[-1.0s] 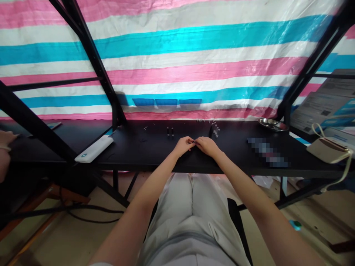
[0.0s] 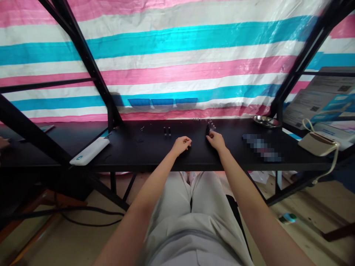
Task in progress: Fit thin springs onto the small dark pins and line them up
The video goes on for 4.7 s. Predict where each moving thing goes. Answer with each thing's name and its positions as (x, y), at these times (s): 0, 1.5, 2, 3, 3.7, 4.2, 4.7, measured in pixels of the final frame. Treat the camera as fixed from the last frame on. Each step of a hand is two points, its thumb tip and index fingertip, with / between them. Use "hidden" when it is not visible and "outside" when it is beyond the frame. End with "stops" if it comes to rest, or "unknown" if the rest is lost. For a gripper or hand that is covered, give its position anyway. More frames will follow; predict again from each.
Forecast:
small dark pin: (169, 131) (169, 131) (169, 131) (170, 129) (179, 140) stops
left hand: (192, 141)/(191, 143) (191, 141)/(191, 143) (191, 141)/(191, 143) (172, 134)/(172, 128) (178, 137)/(180, 137) stops
right hand: (208, 137)/(208, 138) (210, 137)/(212, 137) (211, 136)/(214, 136) (213, 136)/(218, 132) (195, 131)/(194, 127) (184, 140)/(184, 141) (187, 139)/(187, 140)

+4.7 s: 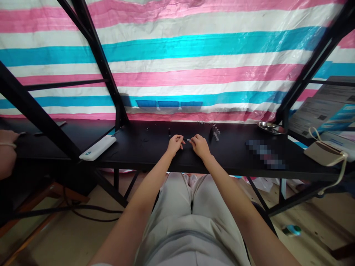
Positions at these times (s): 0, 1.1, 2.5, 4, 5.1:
small dark pin: (183, 140) (206, 138) hidden hidden hidden
small dark pin: (169, 132) (169, 132) (169, 132) (170, 132) (185, 138)
thin silvery spring: (189, 140) hidden (218, 141) hidden hidden
left hand: (183, 137)/(183, 138) (188, 140)/(187, 142) (187, 141)/(187, 142) (175, 131)/(174, 131) (187, 140)/(187, 137)
right hand: (191, 141)/(191, 142) (206, 141)/(207, 143) (216, 142)/(219, 142) (228, 136)/(225, 138) (192, 138)/(190, 139)

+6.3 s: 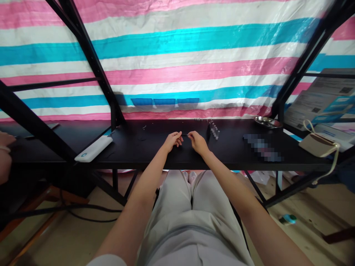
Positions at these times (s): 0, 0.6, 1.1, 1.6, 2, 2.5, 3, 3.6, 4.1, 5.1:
small dark pin: (180, 137) (181, 135) (183, 137) (176, 135) (191, 139) (207, 137) (205, 138) (206, 137) (206, 138) (206, 134)
thin silvery spring: hidden (187, 135) (186, 137) (186, 137) (208, 138) (218, 137) (217, 140) stops
left hand: (182, 132)/(181, 138) (181, 131)/(180, 136) (185, 136)/(184, 136) (179, 130)/(177, 133) (196, 142)/(194, 140) (209, 139)/(208, 138) (211, 143)/(205, 138) (205, 139)/(208, 133) (206, 139)/(209, 137) (203, 135)/(204, 134)
right hand: (190, 136)/(188, 136) (188, 137)/(187, 134) (188, 139)/(187, 137) (187, 139)/(186, 139) (206, 139)/(206, 139) (217, 138)/(218, 139) (216, 141)/(219, 140) (216, 141)/(219, 141) (216, 140)/(218, 141) (213, 141)/(214, 143)

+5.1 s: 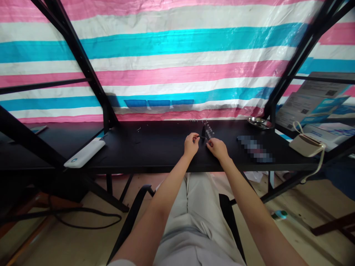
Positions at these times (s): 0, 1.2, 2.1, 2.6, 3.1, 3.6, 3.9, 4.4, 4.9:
small dark pin: (200, 137) (202, 141) (159, 133) stops
left hand: (198, 138)/(199, 137) (205, 143)/(203, 144) (162, 136)/(160, 137) (162, 137)/(159, 137) (168, 133)/(156, 123) (179, 141)/(183, 134) (192, 142)/(200, 136) (200, 142)/(201, 139) (185, 142)/(186, 142)
right hand: (208, 143)/(209, 145) (205, 144)/(204, 145) (221, 131)/(220, 129) (218, 140)/(217, 137) (215, 141)/(215, 140) (211, 142)/(213, 141) stops

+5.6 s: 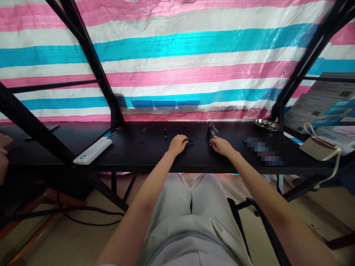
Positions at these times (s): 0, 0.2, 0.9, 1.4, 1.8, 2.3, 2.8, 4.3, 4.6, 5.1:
small dark pin: (189, 142) (189, 142) (188, 141) (184, 137) (181, 135) (182, 137) (185, 139) (169, 134) stops
thin silvery spring: (210, 143) (209, 146) (210, 147) (198, 133) (191, 134) (191, 136) (191, 138) hidden hidden hidden
right hand: (213, 144)/(209, 144) (212, 146)/(207, 143) (212, 146)/(206, 142) (201, 137)/(200, 137) (196, 134)/(195, 134) (196, 136)/(195, 135) (194, 138)/(193, 138) (192, 138)/(193, 143) (192, 138)/(193, 143) (211, 128)/(209, 131)

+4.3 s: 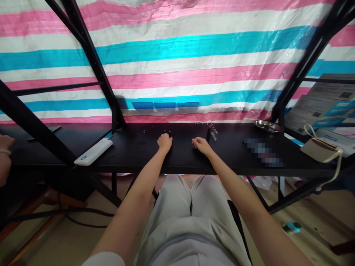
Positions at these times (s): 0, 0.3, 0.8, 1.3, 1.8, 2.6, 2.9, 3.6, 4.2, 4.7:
small dark pin: hidden hidden hidden hidden hidden (199, 138) (183, 138) (184, 139) (187, 141) (189, 143)
thin silvery spring: hidden hidden hidden hidden (215, 139) (215, 138) (215, 139) (203, 139) (197, 141) (198, 142)
left hand: (172, 137)/(170, 139) (171, 137)/(169, 138) (171, 136)/(168, 138) (173, 136)/(169, 138) (203, 142)/(206, 132) (199, 138)/(199, 138) (185, 137)/(184, 138) (187, 139)/(188, 138) (192, 142)/(191, 140) (194, 144)/(193, 142)
right hand: (192, 139)/(193, 144) (192, 139)/(193, 144) (210, 129)/(209, 132) (223, 139)/(223, 137) (214, 141)/(216, 140) (214, 140)/(216, 140) (214, 140)/(216, 140) (208, 142)/(208, 143) (205, 143)/(205, 144) (202, 143)/(204, 145)

